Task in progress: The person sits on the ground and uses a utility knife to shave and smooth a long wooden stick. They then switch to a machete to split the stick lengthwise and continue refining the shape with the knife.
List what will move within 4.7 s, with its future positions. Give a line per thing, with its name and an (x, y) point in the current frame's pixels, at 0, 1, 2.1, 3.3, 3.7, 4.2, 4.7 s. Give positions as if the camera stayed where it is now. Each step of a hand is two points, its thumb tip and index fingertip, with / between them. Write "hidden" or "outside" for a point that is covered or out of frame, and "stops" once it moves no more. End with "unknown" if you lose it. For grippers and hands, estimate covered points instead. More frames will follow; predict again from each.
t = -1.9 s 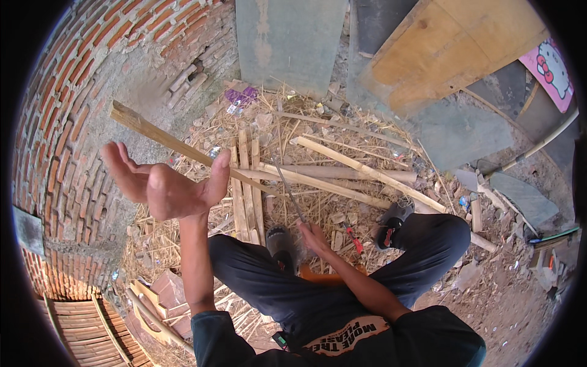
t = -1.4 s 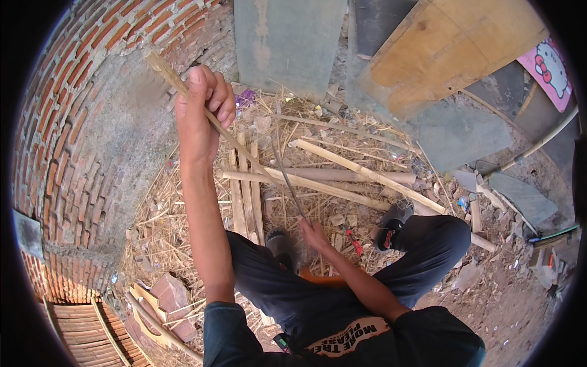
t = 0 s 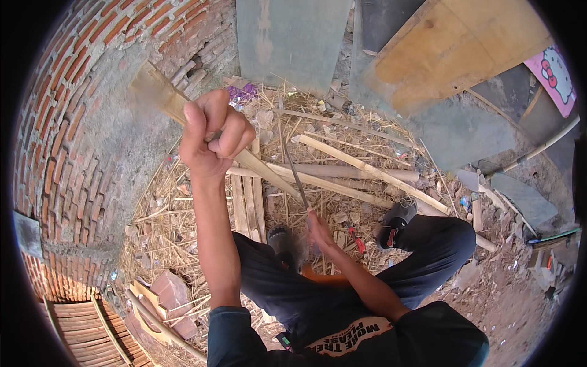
long flat bamboo stick: (237, 154) (226, 159) (221, 166) (217, 169) (216, 170) (210, 166) (215, 163)
machete with long steel blade: (299, 185) (307, 152) (316, 220) (300, 177) (297, 191) (305, 201) (320, 164)
left hand: (178, 104)/(207, 133) (203, 109)/(202, 135) (203, 148)/(203, 162) (128, 146)/(178, 160) (132, 146)/(181, 160) (130, 142)/(176, 152) (128, 138)/(177, 148)
right hand: (312, 208)/(310, 229) (311, 195)/(307, 215) (319, 231)/(320, 247) (313, 206)/(310, 227) (310, 216)/(308, 237) (313, 220)/(311, 239) (320, 198)/(309, 219)

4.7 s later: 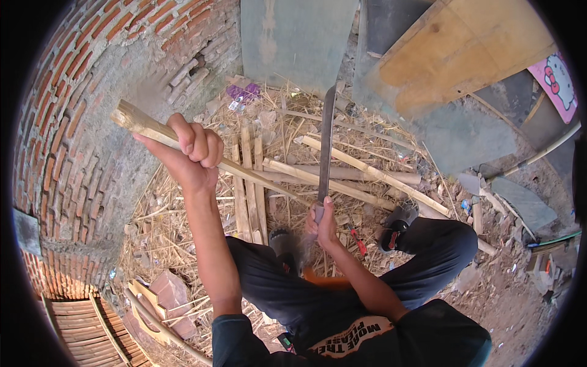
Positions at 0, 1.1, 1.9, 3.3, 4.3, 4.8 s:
machete with long steel blade: (325, 165) (326, 158) (309, 176) (301, 193) (302, 199) (298, 195)
right hand: (324, 199)/(312, 220) (328, 198)/(316, 217) (316, 209)/(308, 227) (313, 216)/(309, 237) (310, 221)/(313, 237) (313, 217)/(322, 229)

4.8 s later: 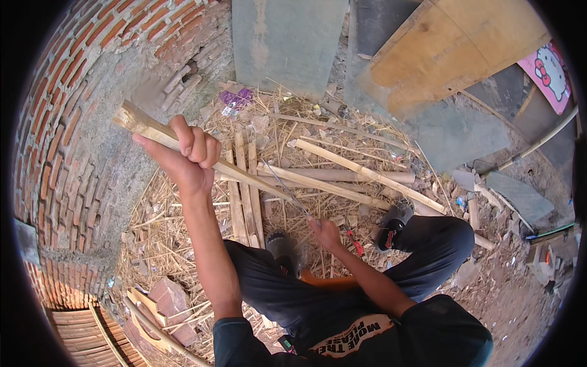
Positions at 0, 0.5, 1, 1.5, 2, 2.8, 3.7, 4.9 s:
long flat bamboo stick: (220, 166) (226, 166) (226, 165) (226, 177) (230, 168) (229, 170) (231, 169) (223, 176)
machete with long steel blade: (293, 197) (296, 197) (296, 200) (304, 218) (302, 214) (322, 230) (327, 247) (362, 253)
left hand: (130, 140)/(182, 151) (135, 141)/(189, 155) (138, 137)/(194, 150) (136, 148)/(193, 165) (139, 141)/(194, 156) (139, 141)/(193, 156) (137, 140)/(190, 157) (210, 154)/(233, 166)
right hand: (309, 219)/(318, 230) (304, 218)/(308, 233) (308, 217)/(313, 234) (311, 229)/(317, 241) (306, 227)/(309, 237) (317, 240)/(323, 252) (327, 247)/(332, 258) (351, 238)/(357, 242)

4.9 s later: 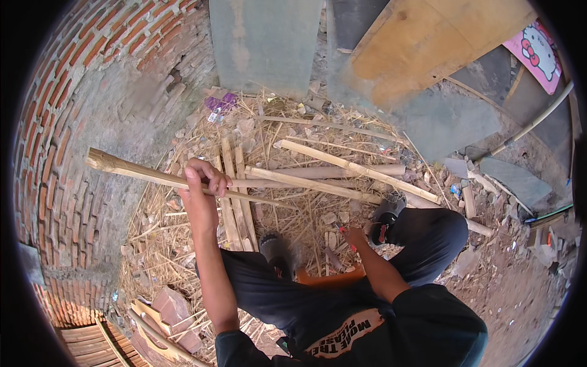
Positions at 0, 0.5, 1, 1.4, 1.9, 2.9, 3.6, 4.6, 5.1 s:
long flat bamboo stick: (200, 187) (188, 194) (161, 220) (163, 246) (173, 239) (190, 230) (233, 244) (309, 258) (305, 263)
red utility knife: (349, 239) (344, 239) (326, 193) (299, 196) (341, 202) (331, 174) (358, 170) (408, 151) (397, 160)
left hand: (185, 167)/(209, 177) (177, 176)/(201, 197) (101, 203)/(138, 220) (93, 236)/(136, 251) (67, 235)/(87, 250) (55, 282)/(75, 291) (102, 298)/(114, 298) (308, 265)/(305, 250) (296, 264)/(315, 277)
right hand: (343, 235)/(349, 238) (339, 239)/(342, 239) (318, 203)/(316, 201) (295, 200)/(296, 208) (342, 192)/(335, 199) (320, 173)/(319, 179) (360, 162)/(351, 162) (421, 166)/(393, 153) (375, 202)/(378, 178)

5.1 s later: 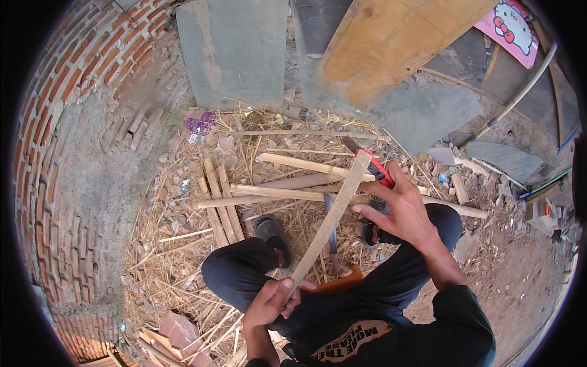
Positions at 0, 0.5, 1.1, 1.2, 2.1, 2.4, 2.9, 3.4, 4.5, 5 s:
long flat bamboo stick: (298, 275) (294, 274) (298, 259) (299, 259) (251, 252) (254, 251) (244, 253) (292, 247) (299, 257) (300, 252)
red utility knife: (374, 166) (347, 197) (332, 202) (332, 202) (348, 132) (339, 141) (345, 177) (347, 188) (350, 217) (350, 211)
left hand: (288, 278)/(310, 287) (296, 278)/(296, 285) (320, 245)/(308, 237) (316, 246)/(306, 239) (247, 247)/(267, 250) (251, 248)/(270, 251) (241, 251)/(262, 254) (290, 242)/(308, 249) (313, 247)/(310, 243) (315, 244)/(313, 245)
right hand: (359, 208)/(360, 184) (358, 216)/(356, 209) (351, 220)/(353, 212) (353, 221)/(356, 212) (349, 180)/(350, 131) (346, 190)/(334, 151) (362, 185)/(344, 167) (360, 200)/(352, 184) (347, 230)/(349, 201) (349, 220)/(353, 191)

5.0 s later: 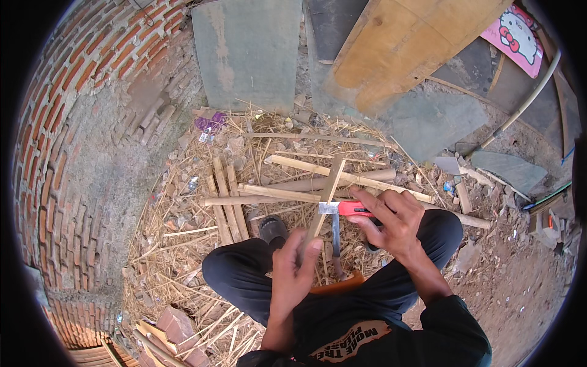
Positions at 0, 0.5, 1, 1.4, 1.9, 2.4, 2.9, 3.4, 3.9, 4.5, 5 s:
long flat bamboo stick: (304, 248) (304, 252) (301, 253) (299, 255) (299, 256) (300, 258) (296, 269) (302, 258) (303, 265) (316, 249) (328, 224)
red utility knife: (354, 209) (357, 212) (356, 212) (357, 205) (361, 203) (362, 202) (428, 151) (370, 182) (372, 175) (442, 134) (442, 156)
left hand: (318, 241)/(316, 242) (320, 246)/(317, 245) (317, 247)/(315, 250) (315, 243)/(313, 246) (315, 247)/(312, 250) (313, 250)/(311, 256) (311, 258)/(309, 263) (307, 243)/(321, 260) (296, 255)/(301, 232) (291, 294)/(289, 272) (313, 260)/(312, 260)
right hand: (353, 219)/(357, 190) (353, 220)/(359, 193) (354, 221)/(360, 196) (354, 216)/(361, 193) (357, 214)/(364, 192) (358, 212)/(368, 187) (414, 152)/(422, 146) (369, 188)/(353, 180) (350, 170)/(342, 185) (446, 111)/(430, 121) (458, 154)/(430, 151)

